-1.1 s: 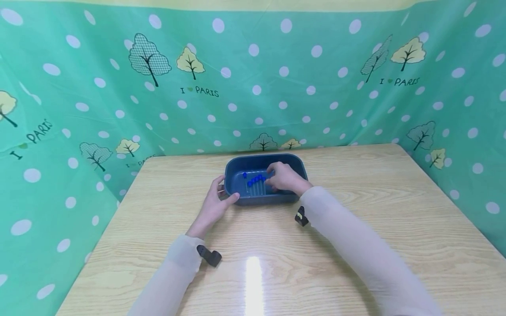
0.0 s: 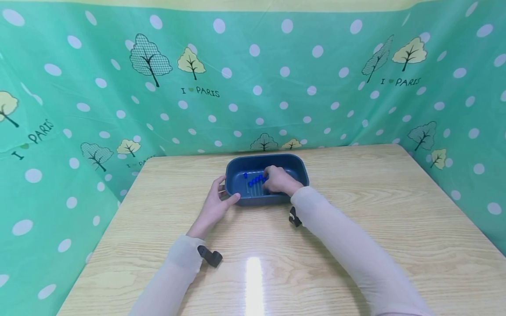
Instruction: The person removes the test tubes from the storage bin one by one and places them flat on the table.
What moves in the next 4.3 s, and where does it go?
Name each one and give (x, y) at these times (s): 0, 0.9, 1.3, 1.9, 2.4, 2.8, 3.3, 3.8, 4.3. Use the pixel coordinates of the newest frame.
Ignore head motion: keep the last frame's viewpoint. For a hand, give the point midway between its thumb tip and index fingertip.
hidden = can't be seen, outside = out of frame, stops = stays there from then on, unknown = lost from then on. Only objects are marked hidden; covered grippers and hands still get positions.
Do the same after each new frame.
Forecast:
clear test tube with blue cap: (265, 185) (265, 184) (265, 184) (265, 184) (264, 179) (263, 176) (265, 172) (268, 169) (270, 172)
right hand: (260, 181) (261, 181) (261, 182) (261, 182) (258, 179) (257, 176) (259, 171) (262, 169) (266, 171)

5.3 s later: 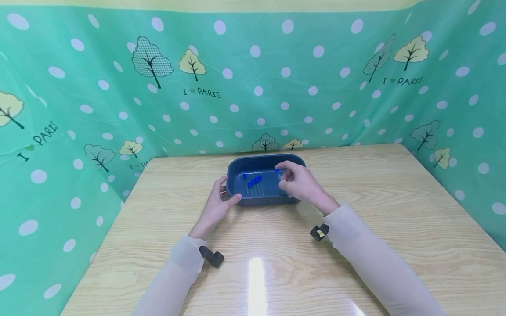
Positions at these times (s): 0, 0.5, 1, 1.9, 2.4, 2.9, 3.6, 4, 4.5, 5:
clear test tube with blue cap: (280, 176) (286, 175) (292, 173) (300, 169) (304, 166) (308, 166) (311, 167) (312, 168) (313, 171) (312, 173)
right hand: (276, 175) (283, 175) (288, 172) (296, 168) (301, 166) (305, 165) (309, 165) (310, 167) (310, 170) (310, 171)

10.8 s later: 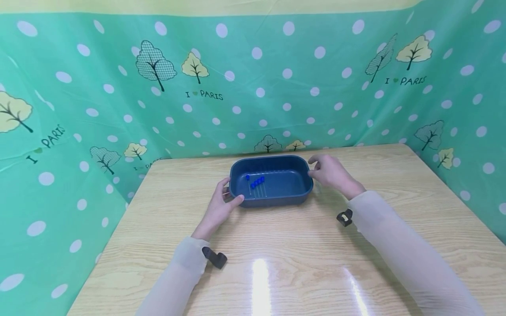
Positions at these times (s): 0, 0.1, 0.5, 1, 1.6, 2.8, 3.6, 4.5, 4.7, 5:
right hand: (308, 168) (306, 168) (300, 168) (292, 169) (286, 173) (276, 176) (265, 178) (258, 180) stops

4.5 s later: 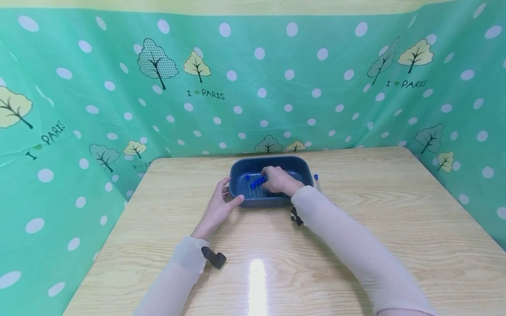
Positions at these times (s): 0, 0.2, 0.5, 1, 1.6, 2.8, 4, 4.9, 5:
clear test tube with blue cap: (264, 186) (264, 186) (264, 186) (264, 185) (264, 185) (265, 180) (269, 176) (272, 174) (273, 174)

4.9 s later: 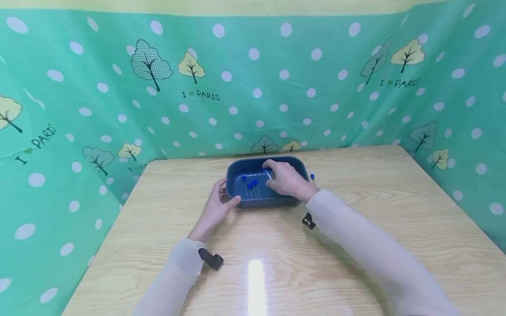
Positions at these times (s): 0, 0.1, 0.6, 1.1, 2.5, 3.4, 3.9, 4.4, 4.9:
clear test tube with blue cap: (268, 175) (269, 174) (272, 174) (278, 174) (294, 172) (305, 172) (308, 172) (311, 174) (314, 175)
right hand: (262, 174) (263, 175) (267, 175) (272, 174) (288, 172) (300, 172) (305, 173) (307, 174) (310, 176)

